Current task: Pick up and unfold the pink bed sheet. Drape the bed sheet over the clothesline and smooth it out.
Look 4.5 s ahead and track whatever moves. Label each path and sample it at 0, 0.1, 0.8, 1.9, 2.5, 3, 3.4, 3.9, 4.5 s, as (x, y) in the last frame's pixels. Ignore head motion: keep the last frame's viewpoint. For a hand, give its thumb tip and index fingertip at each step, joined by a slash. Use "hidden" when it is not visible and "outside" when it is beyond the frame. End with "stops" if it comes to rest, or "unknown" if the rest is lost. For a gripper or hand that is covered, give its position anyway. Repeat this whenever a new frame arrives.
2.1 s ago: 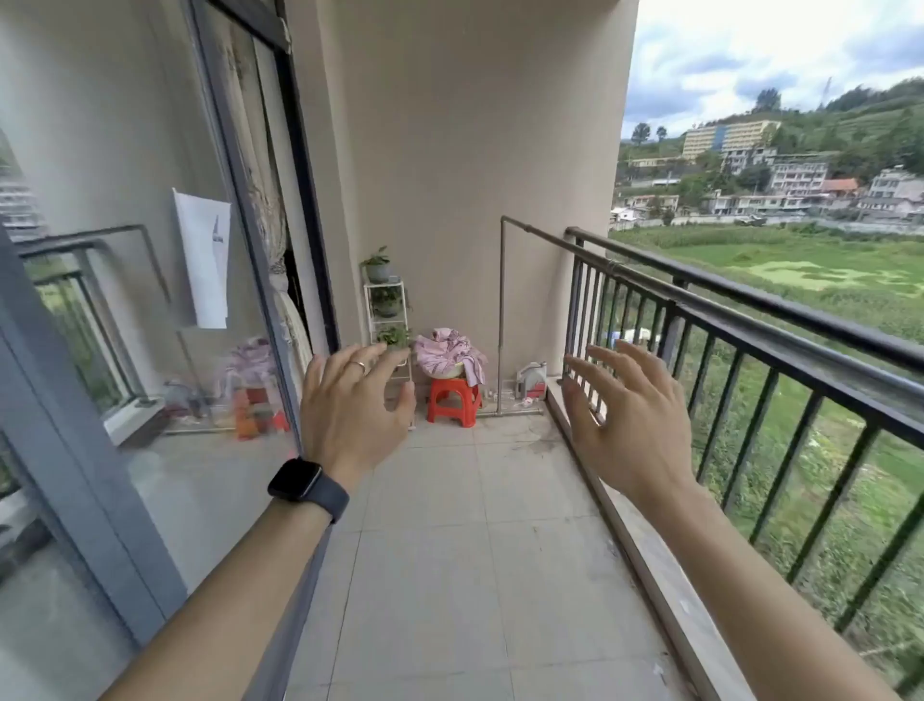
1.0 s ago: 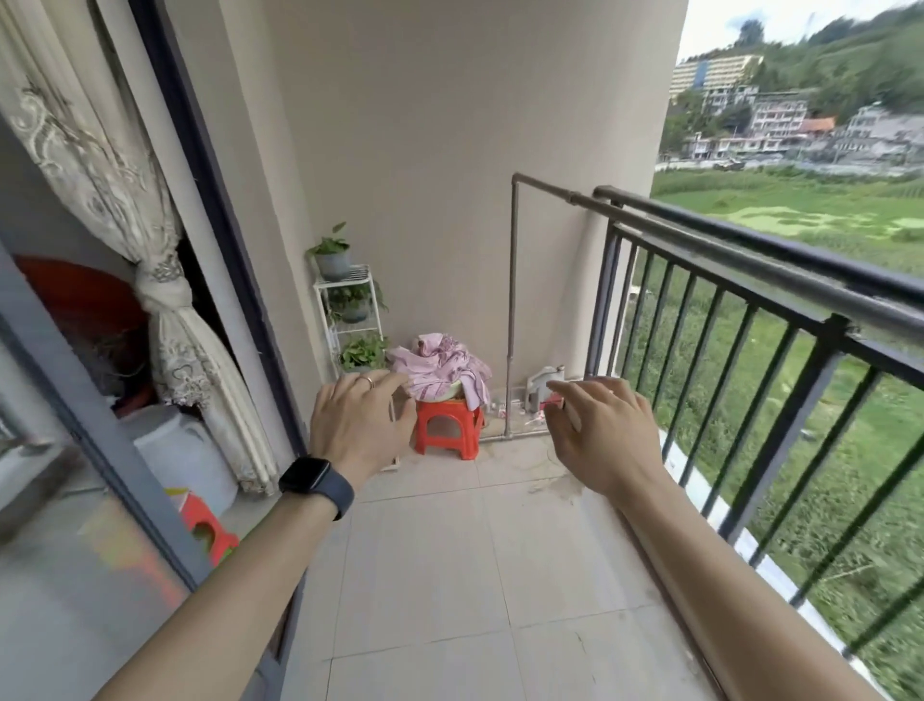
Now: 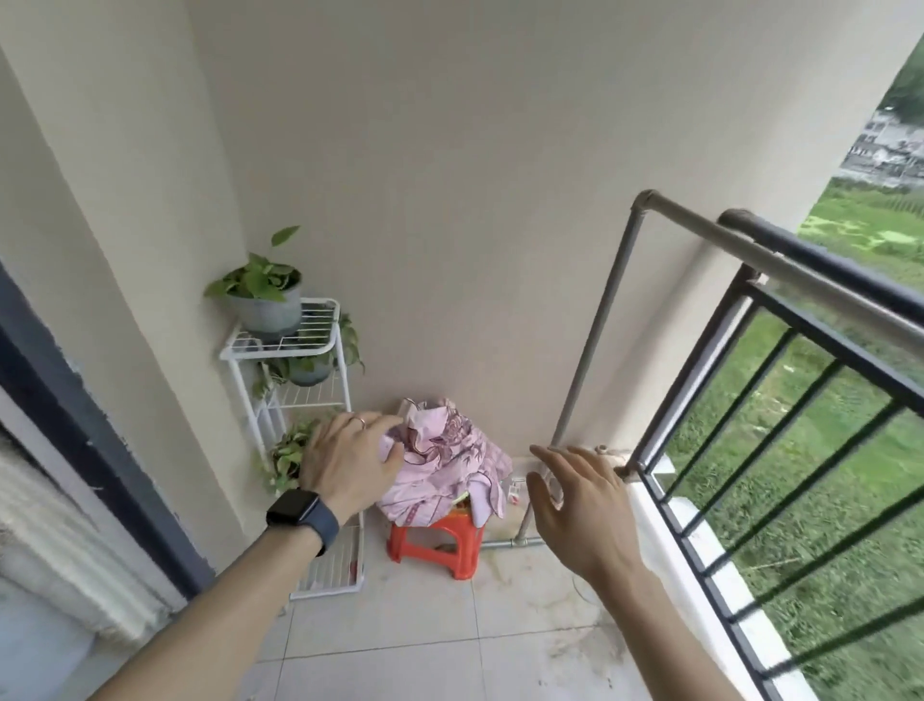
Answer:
pink floral bed sheet: (442, 460) (442, 460) (442, 460) (452, 309) (469, 224) (509, 235) (530, 206) (523, 198) (592, 167)
left hand: (396, 445)/(398, 424) (397, 430)/(402, 414) (419, 451)/(409, 439) (454, 287)/(431, 259) (496, 84)/(506, 83) (513, 164)/(494, 114) (540, 105)/(539, 70) (482, 105)/(488, 97) (582, 13)/outside
right hand: (534, 479)/(535, 453) (515, 449)/(517, 431) (456, 440)/(463, 435) (470, 244)/(475, 245) (488, 224)/(498, 218) (559, 91)/(556, 76) (543, 136)/(593, 99) (664, 112)/(674, 108) (760, 137)/(767, 146)

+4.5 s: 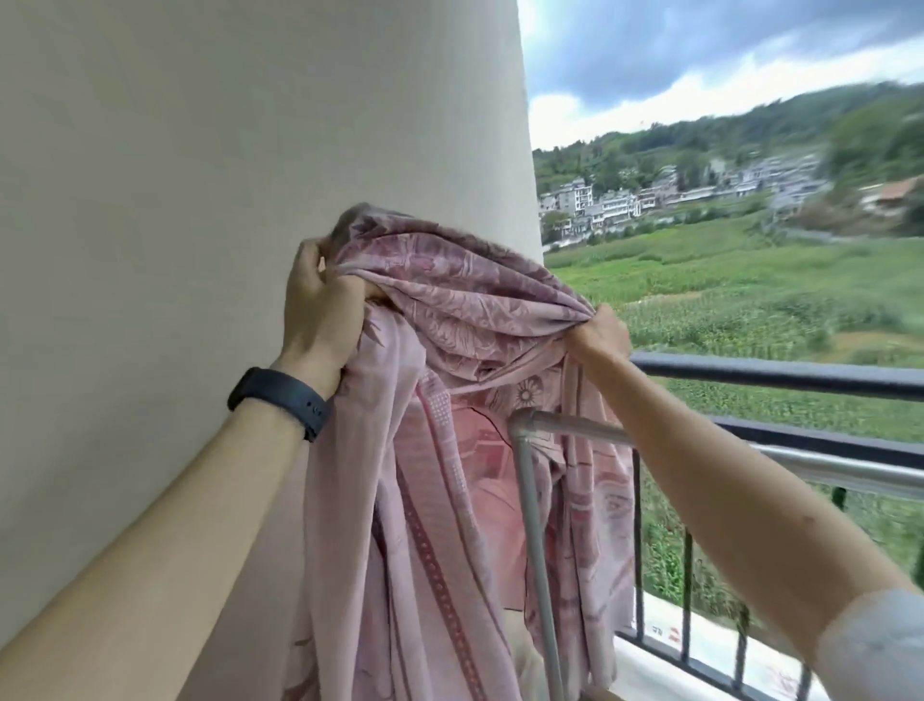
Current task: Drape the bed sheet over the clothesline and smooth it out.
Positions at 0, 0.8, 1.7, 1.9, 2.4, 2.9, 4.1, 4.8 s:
pink floral bed sheet: (448, 434) outside (823, 662) (876, 656) outside outside (751, 654) (756, 671)
left hand: (350, 281)/(360, 247) outside/(911, 670) (716, 458)/(686, 427) (705, 425)/(687, 417) (863, 472)/(834, 435) (750, 567)/(718, 493) (547, 394)/(539, 382) (556, 432)/(544, 393)
right hand: (579, 317)/(585, 321) outside outside outside outside outside (639, 432)/(663, 406) (638, 456)/(656, 419)

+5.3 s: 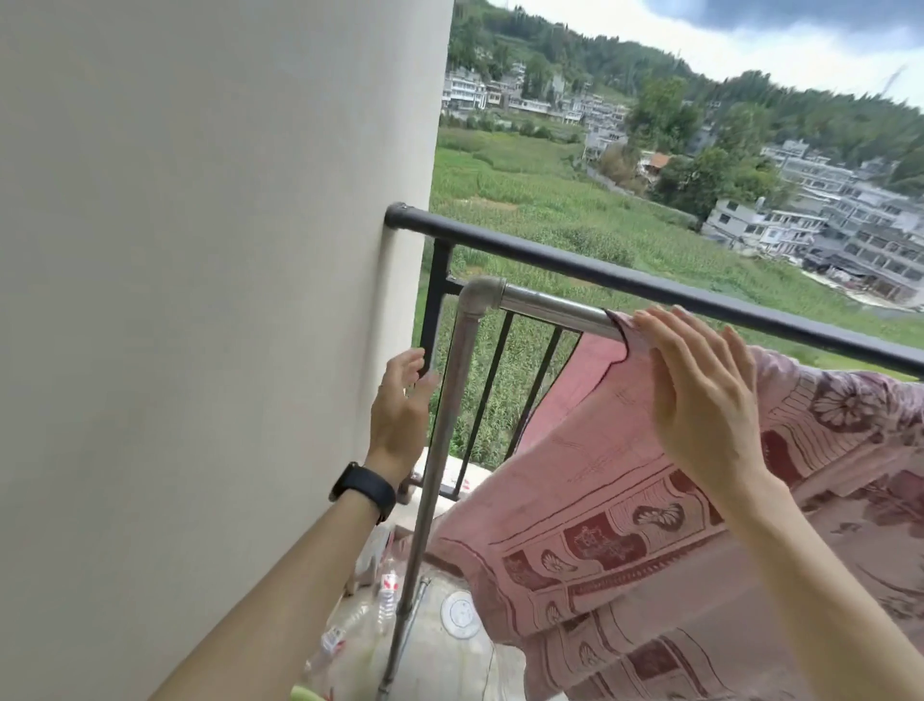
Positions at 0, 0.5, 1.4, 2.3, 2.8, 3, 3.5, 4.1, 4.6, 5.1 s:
pink floral bed sheet: (686, 528) (701, 501) (607, 479) (595, 500) (640, 529) (682, 525) (752, 551) (838, 581) outside outside
left hand: (437, 373)/(431, 352) (484, 295)/(511, 318) (476, 315)/(459, 316) (347, 582)/(333, 609) (470, 279)/(470, 281) (473, 235)/(469, 247) (592, 322)/(570, 315) outside/(917, 384) outside/(890, 375) outside
right hand: (659, 350)/(647, 314) (584, 315)/(579, 297) (467, 269)/(459, 282) (472, 302)/(471, 269) (562, 303)/(583, 285) (689, 311)/(696, 352) (787, 394)/(801, 366) outside outside outside

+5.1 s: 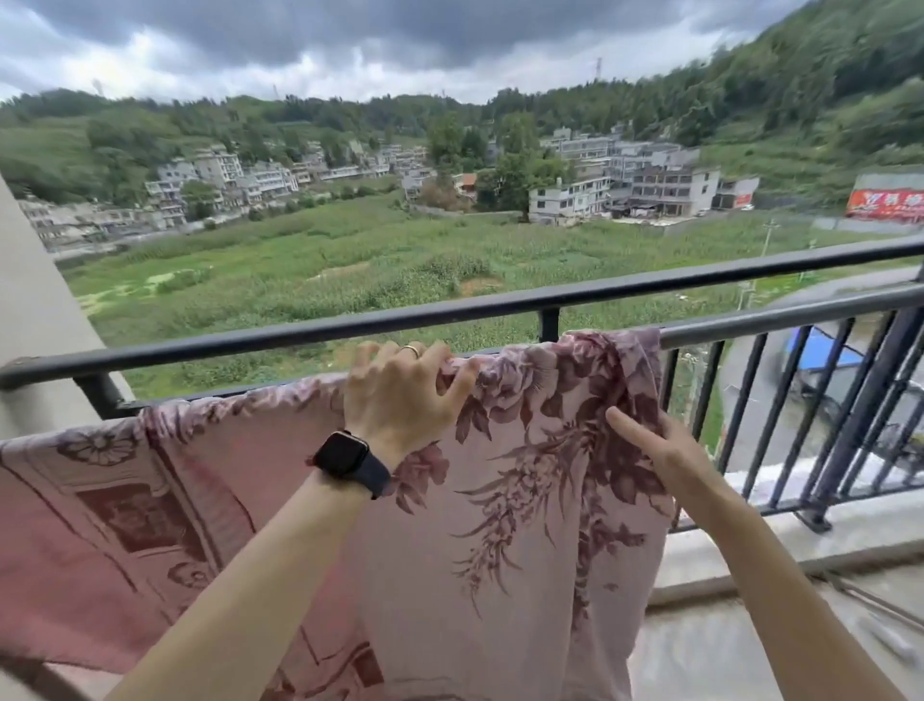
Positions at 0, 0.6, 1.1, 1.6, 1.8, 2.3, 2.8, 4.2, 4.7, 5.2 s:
pink floral bed sheet: (411, 535) (601, 532) (563, 511) (565, 522) (589, 484) (503, 436) (399, 498) (330, 440) (295, 515) (296, 512)
left hand: (468, 358)/(437, 370) (615, 359)/(584, 345) (620, 415)/(627, 429) (544, 389)/(558, 328) (533, 362)/(535, 313) (425, 300)/(433, 346) (332, 360)/(295, 381) (274, 340)/(265, 322) (166, 352)/(166, 395) (289, 358)/(214, 350)
right hand: (599, 418)/(596, 416) (716, 380)/(675, 387) (721, 381)/(706, 338) (629, 331)/(617, 327) (599, 256)/(586, 264) (433, 231)/(421, 237) (352, 345)/(355, 346) (269, 303)/(270, 317) (238, 394)/(220, 375) (257, 313)/(267, 329)

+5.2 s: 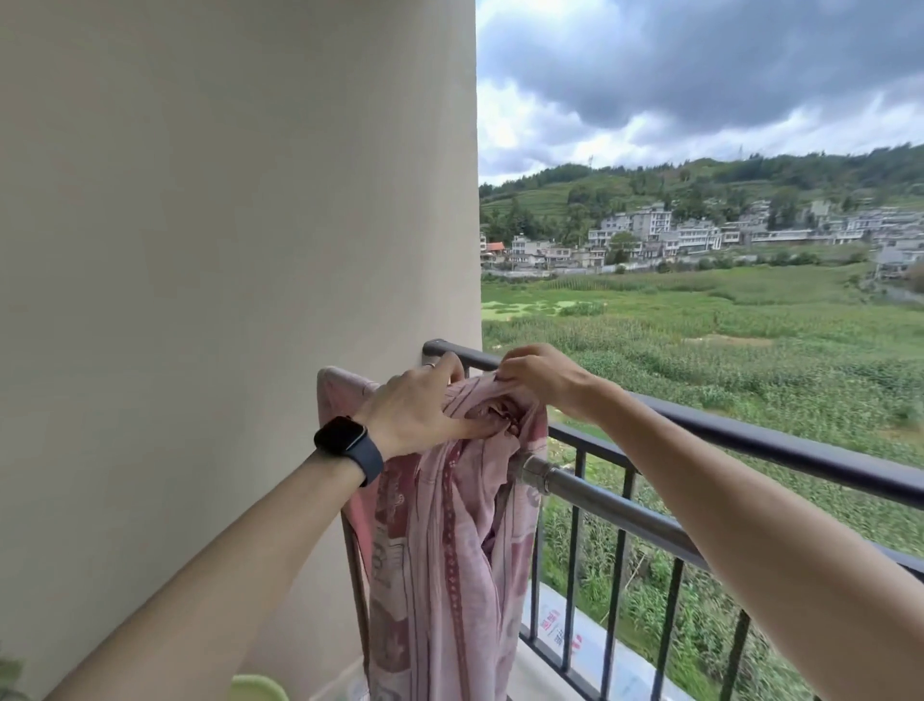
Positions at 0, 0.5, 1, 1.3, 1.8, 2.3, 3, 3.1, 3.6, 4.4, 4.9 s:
pink floral bed sheet: (440, 535) (514, 551) (557, 577) (541, 618) outside outside outside outside hidden hidden hidden
left hand: (495, 416)/(456, 386) (490, 365)/(479, 374) (510, 440)/(510, 412) (525, 424)/(508, 433) (551, 452)/(531, 422) (641, 483)/(638, 469) unknown
right hand: (500, 371)/(500, 385) (516, 378)/(525, 357) (608, 386)/(597, 404) (606, 443)/(596, 423) (652, 462)/(655, 479) (674, 557)/(673, 508) outside unknown

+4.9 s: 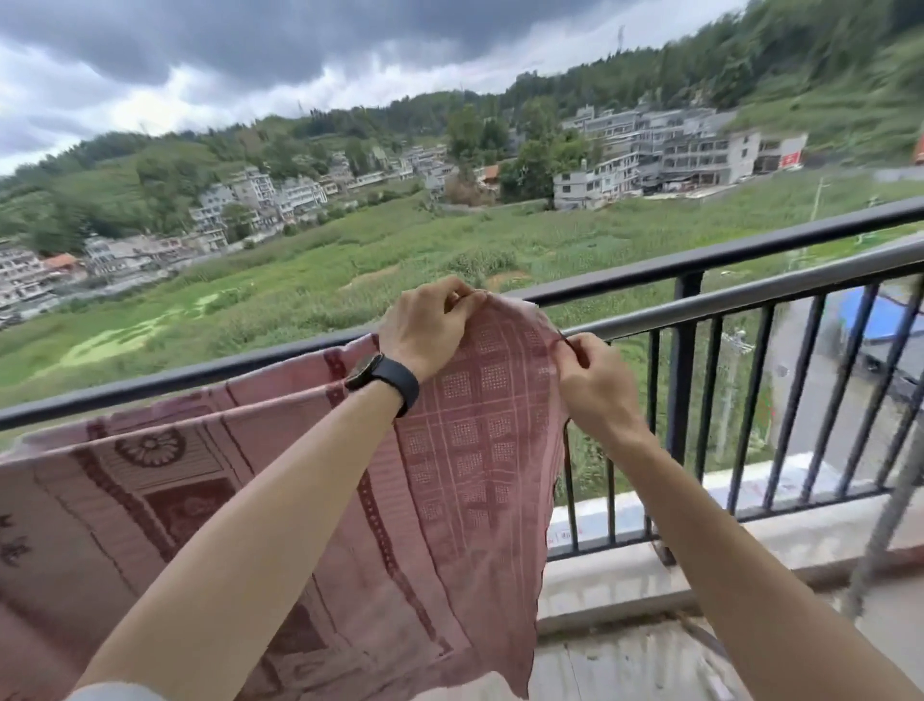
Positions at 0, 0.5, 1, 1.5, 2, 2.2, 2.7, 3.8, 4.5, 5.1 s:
pink floral bed sheet: (325, 528) (513, 466) (588, 424) (773, 406) (886, 348) (919, 351) outside outside outside outside
left hand: (480, 294)/(475, 298) (690, 279)/(662, 296) (765, 237)/(749, 246) outside outside outside outside outside outside outside
right hand: (553, 338)/(548, 361) (743, 328)/(728, 347) (804, 272)/(790, 289) outside outside outside outside (907, 282)/(897, 266) outside outside

